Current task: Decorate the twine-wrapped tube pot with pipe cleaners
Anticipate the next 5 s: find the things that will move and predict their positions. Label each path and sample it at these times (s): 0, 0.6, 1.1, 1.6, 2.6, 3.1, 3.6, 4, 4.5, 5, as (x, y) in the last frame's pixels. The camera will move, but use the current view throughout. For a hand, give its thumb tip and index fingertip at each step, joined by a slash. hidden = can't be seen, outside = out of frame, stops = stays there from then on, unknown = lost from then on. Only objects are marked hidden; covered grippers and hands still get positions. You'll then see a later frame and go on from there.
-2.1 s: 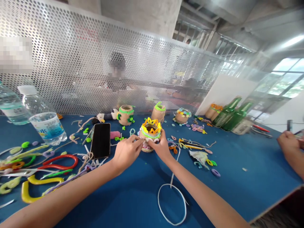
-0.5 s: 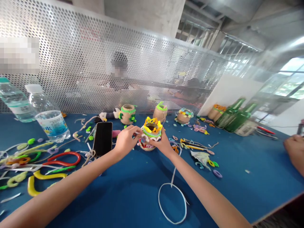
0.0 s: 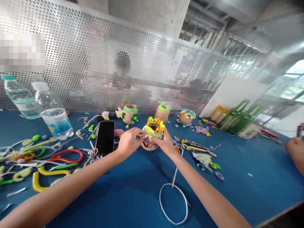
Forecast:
left hand: (143, 136)/(144, 135) (144, 138)/(145, 140) (145, 140)/(146, 142) (144, 139)/(150, 137) (143, 138)/(144, 135) (142, 137)/(147, 133) (144, 134)/(148, 134) (145, 134)/(147, 134) (144, 136)/(145, 135) (143, 134)/(145, 132)

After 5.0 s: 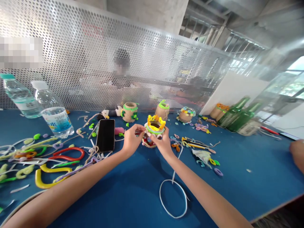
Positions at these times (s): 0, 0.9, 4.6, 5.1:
left hand: (143, 131)/(144, 130) (139, 126)/(139, 124) (152, 138)/(154, 136) (146, 145)/(154, 137)
right hand: (149, 134)/(159, 126) (154, 135)/(163, 117) unknown

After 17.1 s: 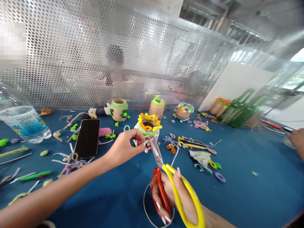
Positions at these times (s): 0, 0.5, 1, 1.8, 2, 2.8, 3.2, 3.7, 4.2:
scissors with red and yellow handles: hidden hidden (144, 217) (138, 219) stops
left hand: (144, 145)/(144, 143) (134, 141)/(141, 141) (110, 153)/(114, 153) (124, 151)/(135, 153) (124, 155)/(126, 163) (137, 169)/(150, 143) (142, 149)/(144, 142) (142, 138)/(150, 135) (145, 138)/(148, 140)

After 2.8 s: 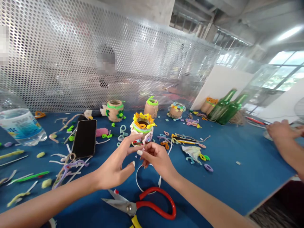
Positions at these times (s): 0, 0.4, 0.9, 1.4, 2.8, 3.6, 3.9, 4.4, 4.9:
left hand: (133, 162)/(144, 138) (137, 144)/(139, 138) (137, 135)/(144, 132) (140, 134)/(143, 136) (141, 135)/(131, 114) (144, 135)/(136, 116) (144, 134)/(136, 116) (142, 133)/(136, 117) (146, 134)/(137, 116)
right hand: (139, 150)/(144, 152) (146, 160)/(138, 157) (150, 149)/(147, 150) (147, 159)/(148, 161) (149, 135)/(149, 121) (147, 136)/(149, 124) (151, 133)/(150, 123) (152, 133)/(149, 124) (148, 134)/(150, 127)

